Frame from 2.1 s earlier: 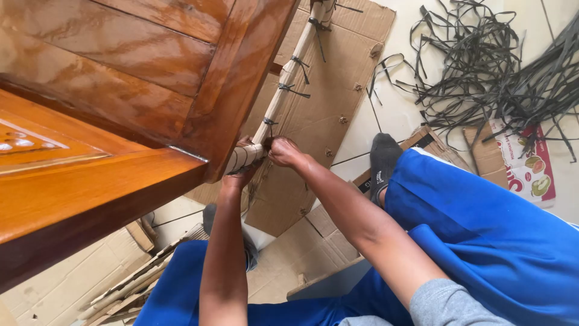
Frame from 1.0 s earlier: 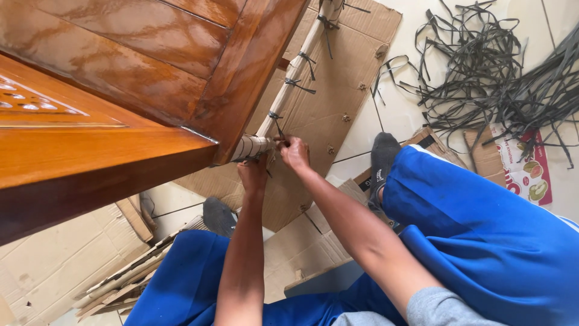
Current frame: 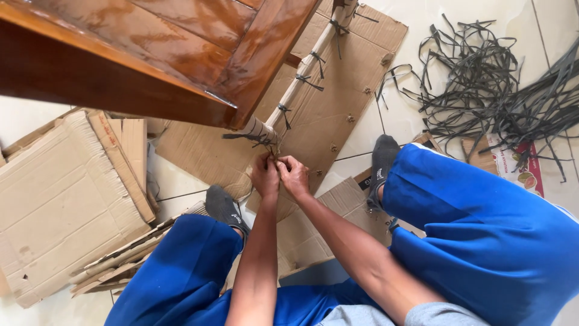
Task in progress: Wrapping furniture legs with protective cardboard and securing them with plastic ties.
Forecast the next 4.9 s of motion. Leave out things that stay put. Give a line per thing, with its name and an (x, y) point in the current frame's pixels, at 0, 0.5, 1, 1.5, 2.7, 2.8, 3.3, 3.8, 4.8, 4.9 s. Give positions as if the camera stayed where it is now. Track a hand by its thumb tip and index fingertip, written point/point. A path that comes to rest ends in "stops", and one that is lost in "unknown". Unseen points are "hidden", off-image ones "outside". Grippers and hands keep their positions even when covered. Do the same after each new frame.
left hand: (270, 158)/(270, 156) (273, 167)/(272, 168) (278, 171)/(276, 170) (281, 170)/(282, 173) (273, 164)/(274, 166) (271, 163)/(272, 166) (277, 172)/(274, 163) (269, 171)/(270, 170) (254, 169)/(255, 169) (253, 168)/(254, 169)
right hand: (280, 164)/(278, 160) (279, 169)/(277, 168) (280, 185)/(276, 181) (277, 169)/(277, 165) (277, 170)/(277, 169) (278, 169)/(277, 168) (278, 172)/(275, 169) (285, 167)/(283, 165) (302, 151)/(301, 150) (302, 151)/(301, 151)

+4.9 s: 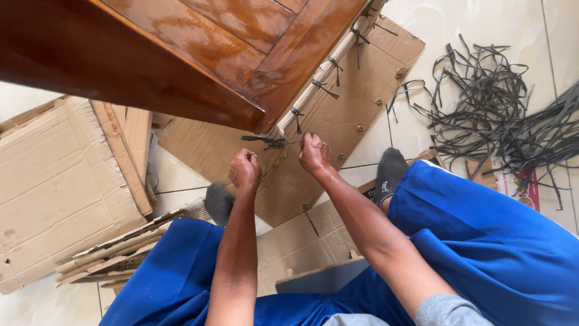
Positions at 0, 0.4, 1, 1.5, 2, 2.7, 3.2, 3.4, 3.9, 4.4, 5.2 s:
black plastic tie: (278, 147) (278, 145) (278, 145) (283, 142) (281, 141) stops
left hand: (254, 158)/(254, 159) (265, 162)/(263, 151) (266, 147)/(263, 151) (269, 152)/(272, 150) (275, 151)/(275, 149) (272, 142)/(272, 143) (278, 144)/(277, 144) (274, 144)/(274, 145) (272, 142)/(270, 143) (266, 136)/(268, 139) (277, 138)/(275, 137)
right hand: (304, 145)/(303, 145) (297, 150)/(297, 147) (291, 152)/(292, 151) (281, 150)/(279, 145) (282, 150)/(276, 147) (280, 147)/(277, 147) (282, 147)/(279, 143) (280, 149)/(276, 144) (279, 151)/(277, 146) (287, 149)/(288, 150) (294, 154)/(294, 154)

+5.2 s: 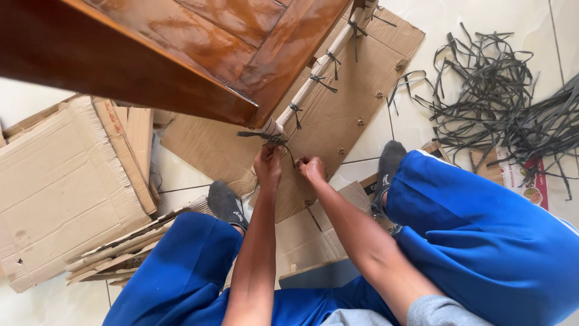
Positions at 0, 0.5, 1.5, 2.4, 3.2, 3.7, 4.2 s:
varnished wooden chair: (204, 45) (204, 45) (65, 15) outside outside outside outside
black plastic tie: (285, 149) (247, 173) stops
large flat cardboard sheet: (312, 122) (312, 122) (312, 122) (249, 128) (247, 128) (249, 113) (251, 120)
left hand: (280, 148)/(278, 147) (243, 141)/(240, 135) outside outside outside outside outside/(38, 83)
right hand: (297, 163)/(298, 162) (305, 162)/(305, 163) (66, 145)/(48, 54) (216, 82)/(254, 26) (286, 45)/outside outside outside

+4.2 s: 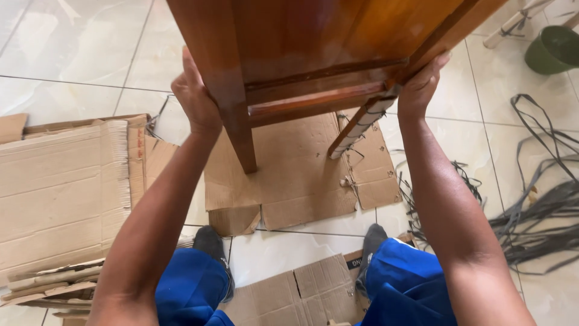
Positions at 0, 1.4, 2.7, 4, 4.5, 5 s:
varnished wooden chair: (308, 59) (281, 72) (273, 87) stops
black plastic tie: hidden hidden (410, 124) (410, 124) (418, 133) (379, 195)
large flat cardboard sheet: (294, 168) (299, 176) (309, 174) stops
left hand: (189, 55)/(205, 94) (316, 146)/(308, 141) (338, 228)/(309, 180) (340, 268)/(340, 227) (347, 264)/(343, 225) (348, 253)/(349, 222)
right hand: (440, 63)/(419, 55) (396, 81)/(427, 60) (365, 164)/(363, 147) (407, 163)/(413, 157) (416, 155)/(412, 155) (387, 213)/(387, 218)

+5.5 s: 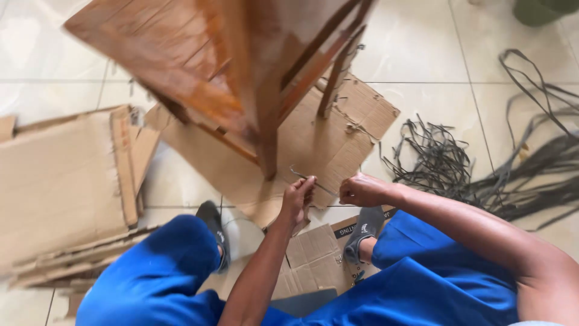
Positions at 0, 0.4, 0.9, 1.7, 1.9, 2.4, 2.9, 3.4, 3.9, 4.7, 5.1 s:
black plastic tie: (324, 187) (290, 182) (244, 175) (223, 204) (226, 199) (237, 186) (234, 181) (218, 183) (258, 187) (306, 156) (291, 169)
folded cardboard strip: (81, 249) (81, 249) (81, 249) (94, 245) (98, 245) (77, 249) (64, 239) (38, 251) (140, 222) (248, 158) (252, 155)
left hand: (313, 179)/(314, 180) (269, 169)/(268, 174) (266, 174)/(267, 175) (193, 221)/(178, 218) (194, 225)/(174, 226) (182, 220)/(165, 219) (137, 211)/(129, 209) (162, 216)/(156, 210) (209, 175)/(211, 164) (278, 160)/(264, 147) (274, 155)/(265, 138)
right hand: (343, 202)/(349, 202) (322, 193)/(325, 190) (271, 186)/(255, 171) (246, 188)/(254, 185) (249, 183)/(256, 180) (251, 178)/(257, 177) (250, 177)/(254, 175) (213, 187)/(185, 155) (245, 195)/(238, 188) (288, 163)/(298, 156) (285, 160)/(301, 163)

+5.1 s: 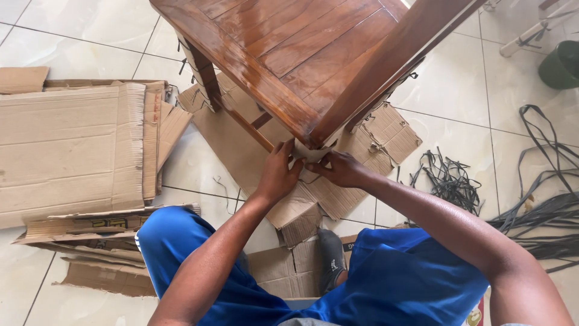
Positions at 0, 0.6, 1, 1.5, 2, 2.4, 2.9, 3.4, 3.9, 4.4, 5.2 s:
black plastic tie: (317, 177) (335, 172) (345, 169) (352, 167) (341, 142) (329, 156) (344, 193) (344, 186) (314, 161) (301, 156) (303, 161)
folded cardboard strip: (308, 158) (311, 160) (305, 160) (306, 162) (308, 161) (309, 162) (311, 162) (300, 168) (311, 162) (304, 166) (309, 161)
left hand: (303, 160)/(296, 141) (325, 163)/(305, 154) (321, 162)/(312, 152) (322, 161)/(314, 151) (323, 162)/(317, 150) (324, 164)/(311, 147) (323, 174)/(310, 143) (292, 151)/(296, 133) (301, 146)/(306, 137) (297, 141)/(299, 141) (304, 164)/(302, 163)
right hand: (310, 167)/(322, 172) (321, 173)/(330, 158) (338, 176)/(342, 168) (348, 176)/(348, 170) (335, 147)/(337, 143) (329, 157)/(319, 153) (302, 174)/(307, 154) (302, 170)/(305, 148) (316, 172)/(319, 147) (312, 169)/(313, 150) (309, 168)/(315, 153)

